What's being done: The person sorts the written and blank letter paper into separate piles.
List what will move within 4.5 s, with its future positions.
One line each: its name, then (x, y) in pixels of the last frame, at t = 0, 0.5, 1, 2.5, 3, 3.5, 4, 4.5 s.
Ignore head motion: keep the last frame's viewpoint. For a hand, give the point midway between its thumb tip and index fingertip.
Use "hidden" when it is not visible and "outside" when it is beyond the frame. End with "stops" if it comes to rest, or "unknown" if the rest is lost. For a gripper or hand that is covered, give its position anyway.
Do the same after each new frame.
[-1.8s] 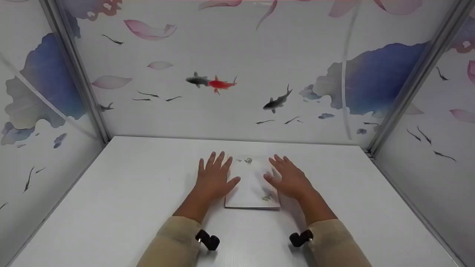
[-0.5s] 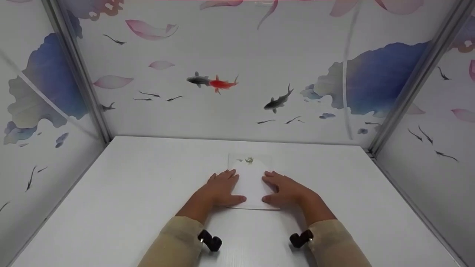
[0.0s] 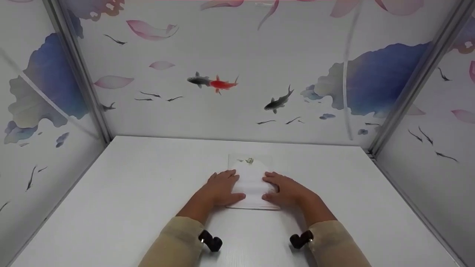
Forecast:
blank white floral letter paper: (252, 179) (252, 178) (253, 180) (283, 172) (304, 177) (306, 183) stops
left hand: (245, 185) (244, 183) (242, 176) (262, 175) (283, 180) (287, 184) stops
right hand: (265, 186) (270, 183) (271, 176) (306, 165) (327, 170) (330, 176) stops

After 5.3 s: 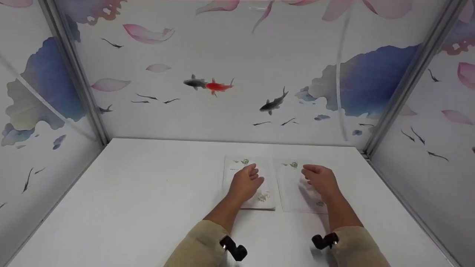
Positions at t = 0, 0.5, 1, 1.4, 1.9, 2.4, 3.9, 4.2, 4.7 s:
written white floral letter paper: (258, 185) (258, 185) (258, 185) (258, 185) (258, 185) (246, 182) stops
left hand: (263, 171) (235, 165) (225, 163) (231, 170) (234, 176) (238, 187) (239, 188) (239, 188) (236, 178)
right hand: (306, 168) (279, 166) (269, 166) (268, 175) (266, 180) (263, 189) (263, 190) (262, 193) (267, 180)

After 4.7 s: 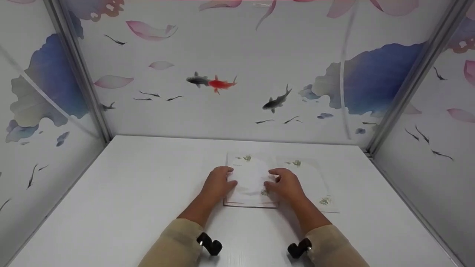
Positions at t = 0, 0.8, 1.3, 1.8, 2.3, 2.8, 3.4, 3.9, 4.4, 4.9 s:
written white floral letter paper: (250, 177) (248, 167) (234, 166) (202, 171) (189, 173) (188, 177) stops
left hand: (238, 176) (228, 168) (214, 165) (184, 169) (172, 171) (170, 173) (175, 167) (209, 165) (231, 166) (238, 172)
right hand: (270, 178) (275, 170) (261, 170) (231, 172) (218, 176) (218, 179) (227, 167) (257, 165) (277, 168) (272, 174)

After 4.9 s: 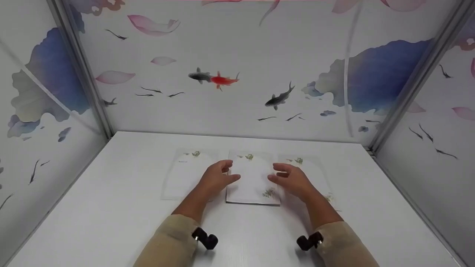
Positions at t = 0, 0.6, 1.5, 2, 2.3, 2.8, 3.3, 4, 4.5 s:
blank white floral letter paper: (252, 177) (252, 177) (253, 176) (252, 176) (252, 177) (253, 174) (254, 169) (301, 169) (313, 179)
left hand: (240, 169) (243, 182) (243, 184) (243, 182) (240, 176) (234, 170) (236, 169) (280, 178) (293, 186)
right hand: (274, 171) (269, 185) (269, 186) (268, 185) (273, 176) (277, 174) (282, 171) (325, 173) (337, 181)

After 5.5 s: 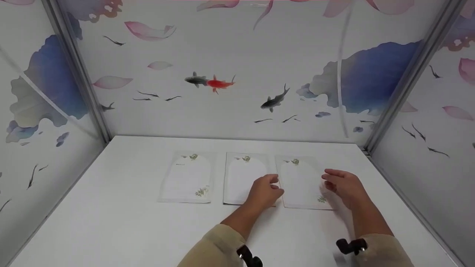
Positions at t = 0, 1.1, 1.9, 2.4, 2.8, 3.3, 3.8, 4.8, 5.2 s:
left hand: (283, 182) (229, 164) (233, 169) (234, 173) (241, 183) (243, 188) (243, 187) (234, 171) (234, 169)
right hand: (326, 173) (274, 163) (271, 168) (270, 175) (263, 185) (261, 190) (262, 189) (273, 173) (276, 171)

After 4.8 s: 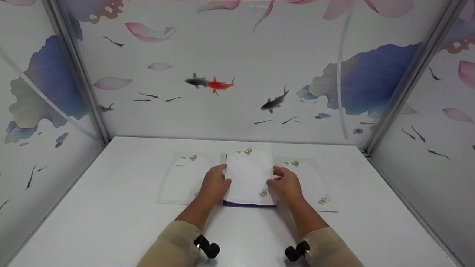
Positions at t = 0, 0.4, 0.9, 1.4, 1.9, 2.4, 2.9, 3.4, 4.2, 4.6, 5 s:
blank white floral letter paper: (249, 175) (250, 171) (269, 166) (298, 170) (305, 180) stops
left hand: (234, 172) (233, 171) (249, 170) (278, 179) (287, 187) (291, 189) (268, 173) (239, 166) (233, 169) (235, 175) (244, 187)
right hand: (273, 175) (276, 173) (296, 170) (326, 174) (332, 182) (334, 180) (300, 174) (277, 169) (272, 172) (269, 179) (262, 189)

